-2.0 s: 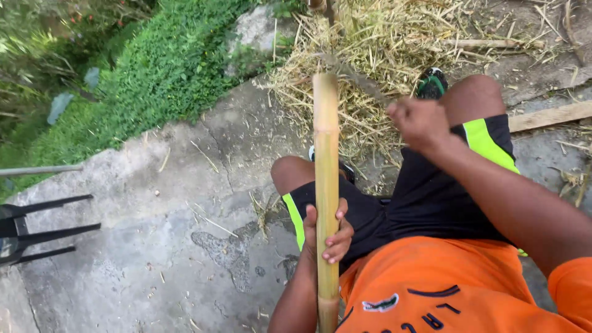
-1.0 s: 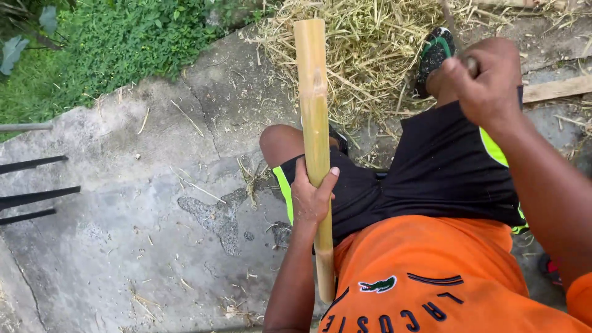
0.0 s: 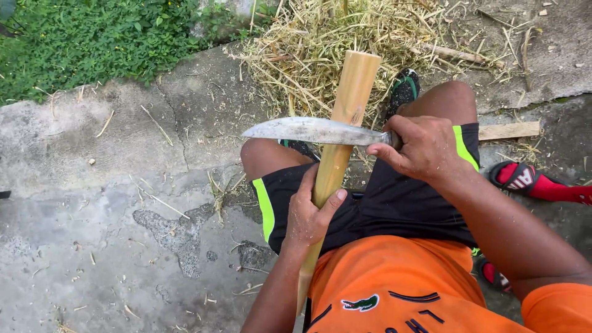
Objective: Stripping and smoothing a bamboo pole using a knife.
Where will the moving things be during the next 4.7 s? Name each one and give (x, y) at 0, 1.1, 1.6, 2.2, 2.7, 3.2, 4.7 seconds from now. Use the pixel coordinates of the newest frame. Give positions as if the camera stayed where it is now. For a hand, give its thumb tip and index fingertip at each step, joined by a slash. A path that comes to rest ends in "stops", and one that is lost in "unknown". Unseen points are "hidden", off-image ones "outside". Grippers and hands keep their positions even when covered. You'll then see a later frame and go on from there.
bamboo pole: (329, 180) (334, 167) (317, 185) (320, 187) (317, 184) (319, 180) (327, 162)
large curved knife: (326, 132) (323, 153) (424, 38) (331, 134) (346, 90) (351, 93) (344, 118)
left hand: (343, 190)/(323, 164) (360, 161)/(354, 153) (349, 151)/(327, 144) (338, 175)/(321, 157) (338, 176)/(315, 154) (336, 172)/(315, 148) (337, 189)/(326, 155)
right hand: (367, 151)/(393, 136) (366, 164)/(401, 150) (431, 86)/(454, 99) (363, 154)/(386, 155) (375, 115)/(398, 128) (378, 118)/(404, 130) (364, 144)/(376, 138)

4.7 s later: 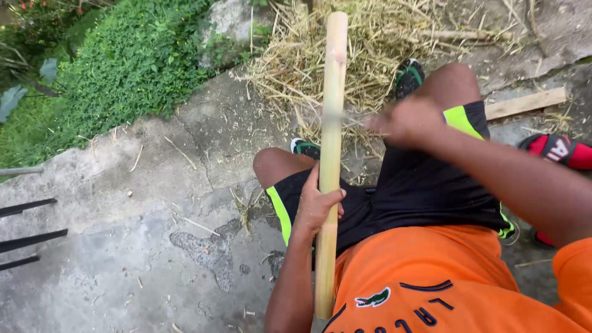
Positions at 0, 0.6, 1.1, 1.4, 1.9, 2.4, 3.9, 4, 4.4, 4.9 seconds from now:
bamboo pole: (330, 166) (330, 174) (326, 179) (322, 181) (330, 188) (331, 176) (353, 124) (354, 123) (338, 113) (354, 119)
large curved knife: (342, 120) (326, 157) (343, 126) (336, 136) (336, 161) hidden hidden hidden (330, 145) (329, 159)
left hand: (344, 192)/(330, 159) (342, 200)/(334, 171) (336, 212)/(329, 181) (334, 208)/(324, 179) (339, 212)/(334, 189) (341, 211)/(336, 193) (363, 214)/(353, 193) (364, 213)/(355, 189) (356, 200)/(342, 176) (364, 211)/(354, 180)
right hand: (365, 143)/(379, 136) (359, 156)/(376, 137) (386, 125)/(394, 115) (374, 114)/(395, 110) (363, 165)/(387, 153) (423, 57)/(436, 57) unknown

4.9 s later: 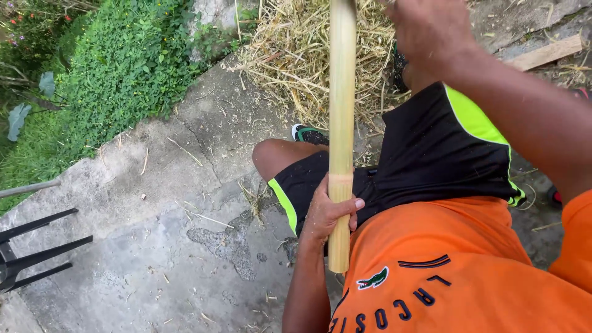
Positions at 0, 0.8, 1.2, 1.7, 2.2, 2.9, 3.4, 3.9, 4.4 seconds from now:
bamboo pole: (341, 106) (334, 104) (349, 119) (331, 116) (318, 100) (329, 132) (321, 145) (305, 181) (322, 192)
large curved knife: (322, 150) (324, 172) (324, 157) (325, 138) (325, 119) (421, 9) outside (439, 55) outside
left hand: (361, 201)/(350, 169) (349, 196)/(348, 170) (344, 214)/(358, 190) (338, 217)/(349, 195) (343, 199)/(319, 168) (343, 227)/(334, 190) (334, 245)/(321, 209) (314, 173)/(313, 167) (336, 180)/(331, 176)

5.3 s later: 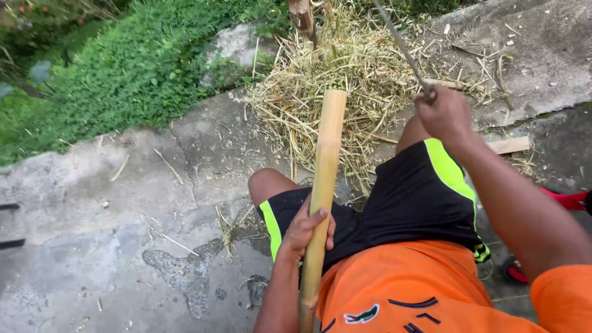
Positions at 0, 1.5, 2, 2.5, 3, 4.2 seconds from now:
bamboo pole: (320, 213) (316, 215) (318, 223) (319, 224) (316, 230) (291, 133)
large curved knife: (403, 48) (399, 63) (417, 80) (429, 68) (427, 114) (392, 150)
left hand: (331, 208)/(331, 204) (307, 192)/(327, 201) (302, 195)/(330, 205) (306, 196)/(325, 210) (308, 194)/(326, 206) (317, 201)/(314, 186)
right hand: (413, 99)/(422, 107) (406, 114)/(410, 117) (404, 118)/(408, 120) (420, 113)/(420, 116) (407, 130)/(414, 126) (399, 155)/(404, 161)

